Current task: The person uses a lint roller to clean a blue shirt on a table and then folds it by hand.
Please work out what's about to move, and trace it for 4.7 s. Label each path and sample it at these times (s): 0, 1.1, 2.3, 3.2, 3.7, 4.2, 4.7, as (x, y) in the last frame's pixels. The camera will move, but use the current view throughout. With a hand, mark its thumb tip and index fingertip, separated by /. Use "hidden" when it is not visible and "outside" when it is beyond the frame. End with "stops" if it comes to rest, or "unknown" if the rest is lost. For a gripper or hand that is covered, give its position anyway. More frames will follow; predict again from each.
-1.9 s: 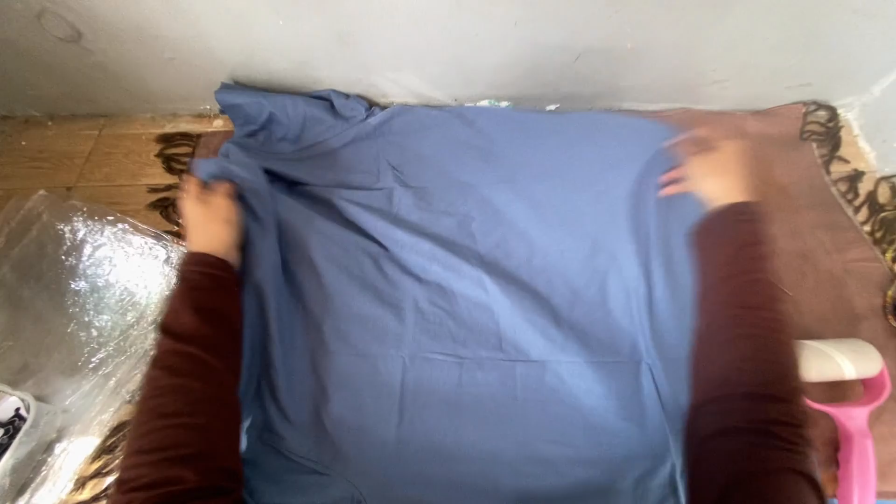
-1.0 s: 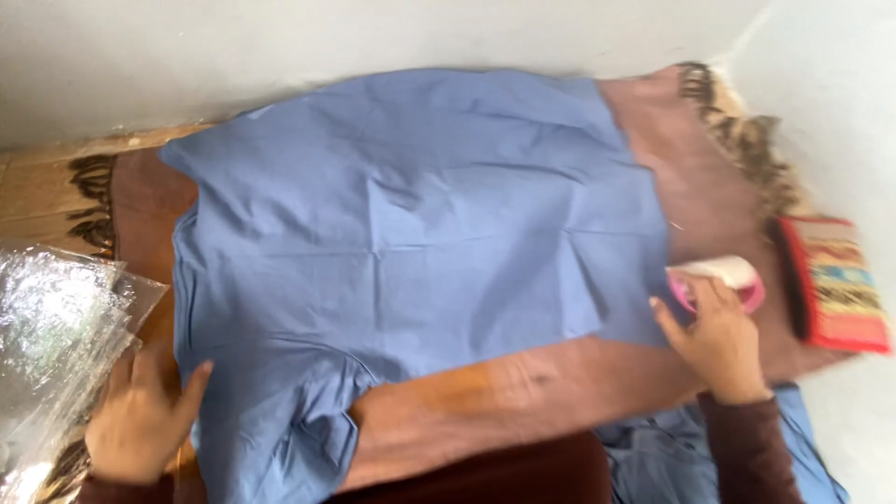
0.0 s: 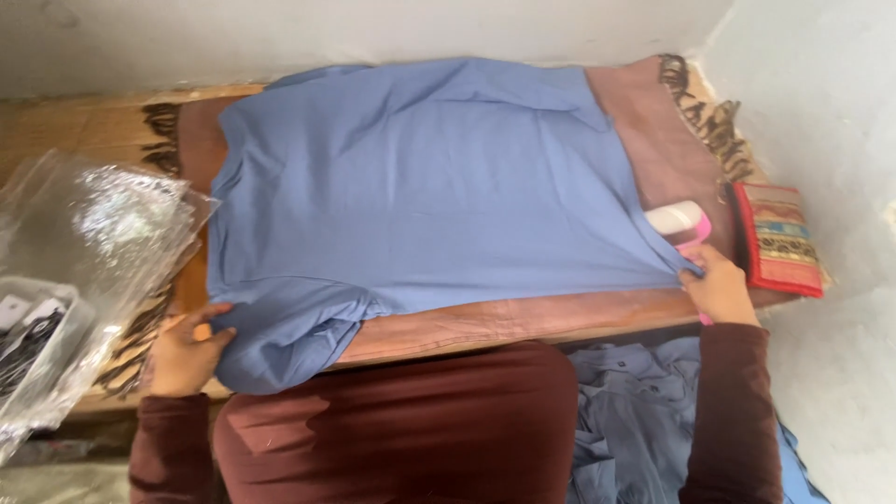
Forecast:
pink lint roller: (682, 231) (653, 205) (593, 235) (591, 232) (624, 227) (661, 235) (711, 210)
left hand: (229, 332)/(228, 307) (198, 247)/(206, 233) (310, 174)/(300, 165) (189, 170)/(191, 161) (195, 301)/(163, 278) (222, 295)/(207, 270) (205, 301)/(216, 288)
right hand: (687, 274)/(683, 254) (652, 230)/(667, 226) (599, 265)/(619, 250) (597, 262)/(616, 248) (625, 261)/(644, 270) (658, 270)/(680, 268) (695, 252)/(704, 242)

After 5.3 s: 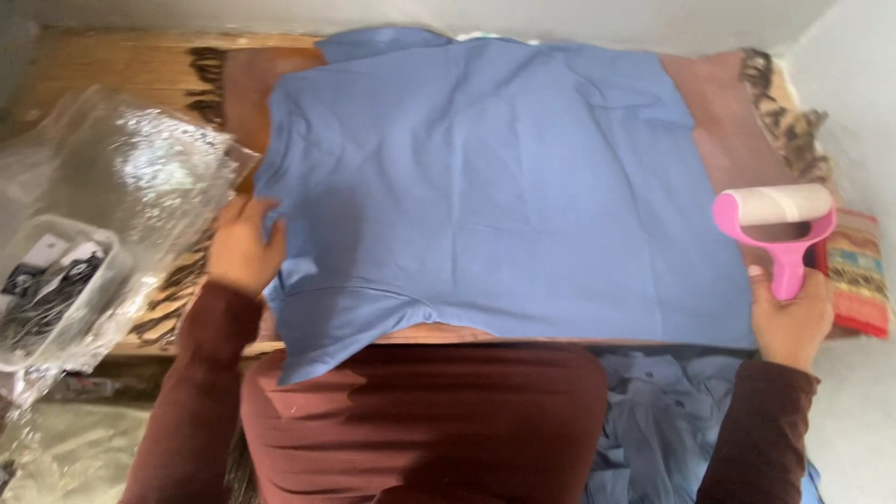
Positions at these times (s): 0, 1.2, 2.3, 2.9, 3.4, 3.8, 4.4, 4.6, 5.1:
blue T-shirt: (497, 196) (478, 185) (487, 172) (504, 168) (504, 168) (504, 168) (485, 196) (485, 192) (474, 197)
pink lint roller: (778, 231) (639, 208) (296, 195) (429, 175) (411, 196) (559, 299) (760, 269) (762, 272) (778, 286)
left hand: (278, 222)/(276, 204) (252, 161)/(232, 156) (289, 277)/(266, 256) (299, 242)/(254, 205) (383, 276)/(352, 225) (366, 245)/(316, 207) (273, 382)/(258, 347) (259, 292)/(237, 284) (261, 274)/(237, 265)
right hand: (757, 272)/(786, 285) (645, 240)/(665, 249) (315, 210)/(334, 202) (451, 200)/(454, 210) (429, 220)/(441, 214) (586, 327)/(591, 311) (739, 302)/(765, 307) (740, 307)/(768, 310) (757, 319)/(772, 318)

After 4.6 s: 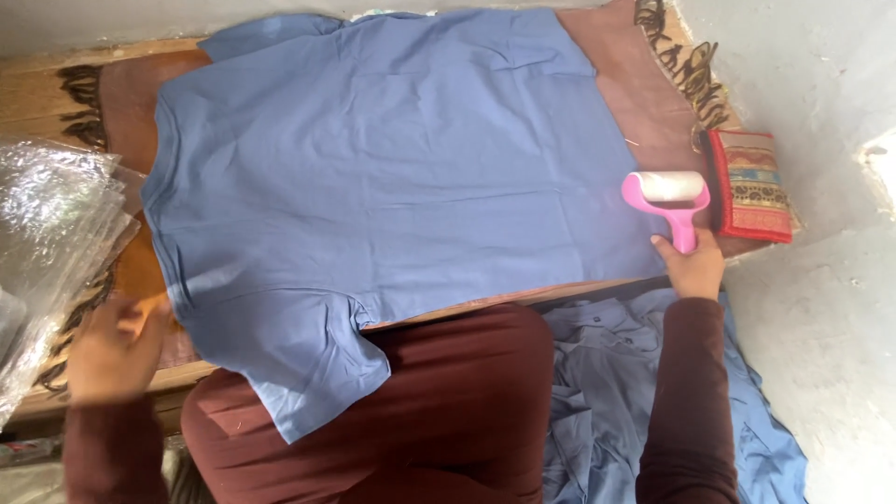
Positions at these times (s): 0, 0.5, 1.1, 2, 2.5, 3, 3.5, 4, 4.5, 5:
blue T-shirt: (392, 168) (388, 175) (377, 166) (372, 171) (397, 173) (393, 162) stops
pink lint roller: (671, 203) (687, 213) (338, 228) (203, 132) (207, 247) (523, 299) (371, 105) (627, 289) (520, 103) (697, 265)
left hand: (162, 309)/(138, 306) (170, 292)/(140, 287) (149, 298)/(139, 280) (137, 296)/(121, 278) (149, 306)/(136, 289) (183, 231)/(148, 208) (341, 148)/(325, 126) (368, 149)/(346, 118) (501, 172)/(485, 138) (500, 170)/(485, 137)
right hand: (656, 239)/(682, 238) (672, 247)/(686, 244) (348, 242)/(365, 228) (203, 146)/(240, 147) (224, 257)/(252, 242) (554, 333)/(559, 320) (388, 113)/(403, 116) (652, 319)/(664, 304) (537, 113)/(546, 117) (723, 292)/(731, 285)

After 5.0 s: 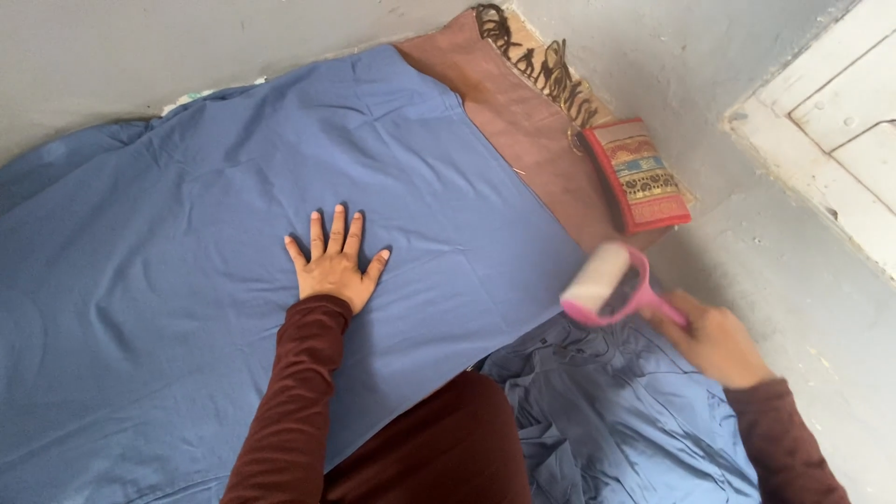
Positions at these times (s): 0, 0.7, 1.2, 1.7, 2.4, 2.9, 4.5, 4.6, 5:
blue T-shirt: (252, 273) (252, 273) (252, 273) (252, 273) (252, 273) (252, 273) (293, 280) (295, 282) (285, 294)
pink lint roller: (617, 290) (584, 228) (404, 369) (410, 426) (596, 179) (575, 151) stops
left hand: (386, 252)/(359, 217) (386, 255)/(360, 220) (347, 434)/(294, 379) outside (407, 367)/(384, 318) (407, 362)/(381, 312) outside outside outside
right hand: (651, 317)/(656, 303) (608, 248)/(617, 242) (438, 395)/(449, 371) (443, 459)/(448, 426) (607, 205)/(618, 201) (521, 176)/(522, 165) (583, 262)/(596, 266) (583, 261)/(593, 266) (599, 264)/(605, 245)

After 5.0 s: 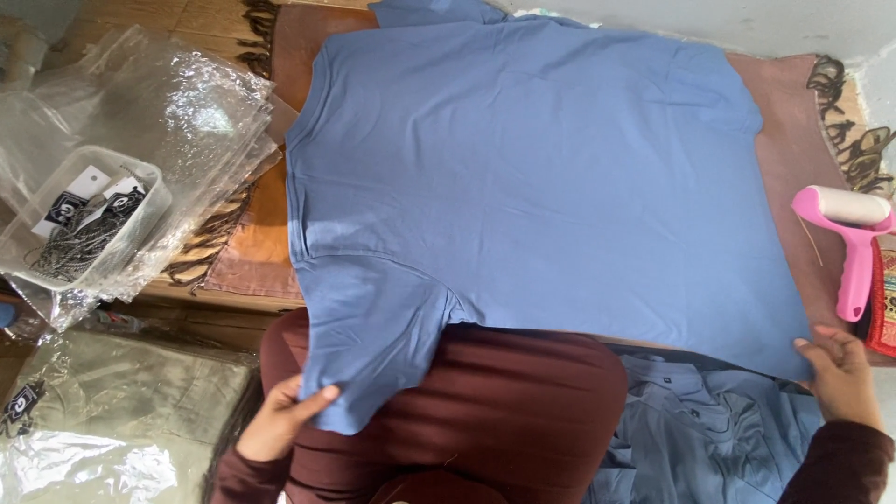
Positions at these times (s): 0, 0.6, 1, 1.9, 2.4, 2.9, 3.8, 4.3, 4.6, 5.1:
blue T-shirt: (525, 189) (543, 121) (543, 125) (510, 125) (524, 84) (502, 179) (516, 183) stops
left hand: (335, 391)/(331, 394) outside (340, 139)/(321, 123) (266, 162)/(263, 169) unknown
right hand: (800, 342)/(819, 331) (858, 167)/(858, 166) (774, 223)/(790, 196) (769, 234)/(767, 230) outside (813, 322)/(795, 315) (729, 306)/(730, 298) (717, 297)/(712, 301) (735, 328)/(710, 332) (471, 385)/(459, 363)

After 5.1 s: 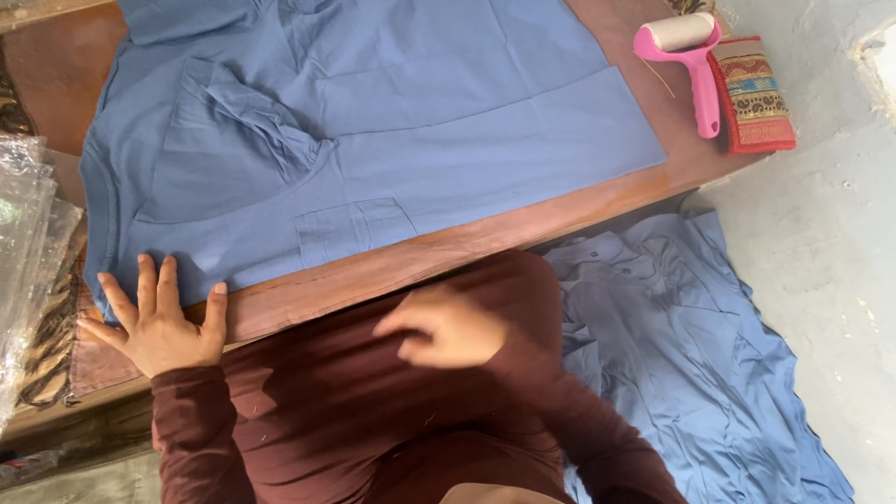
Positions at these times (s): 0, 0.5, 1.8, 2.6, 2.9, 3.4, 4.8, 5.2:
blue T-shirt: (371, 133) (371, 133) (371, 133) (371, 133) (381, 111) (372, 118) (334, 115) (334, 115)
pink lint roller: (687, 55) (687, 55) (687, 55) (687, 55) (664, 53) (606, 49) (147, 39) (425, 139)
left hand: (219, 286)/(167, 259) (220, 287)/(168, 262) (150, 244)/(135, 232) (164, 202)/(139, 184) (124, 274)/(110, 280) (122, 293)/(105, 302) (233, 196)/(197, 162) (223, 192)/(177, 150)
right hand: (402, 346)/(379, 332) (516, 196)/(518, 195) (481, 169)/(490, 131) (498, 42)/(512, 6) unknown

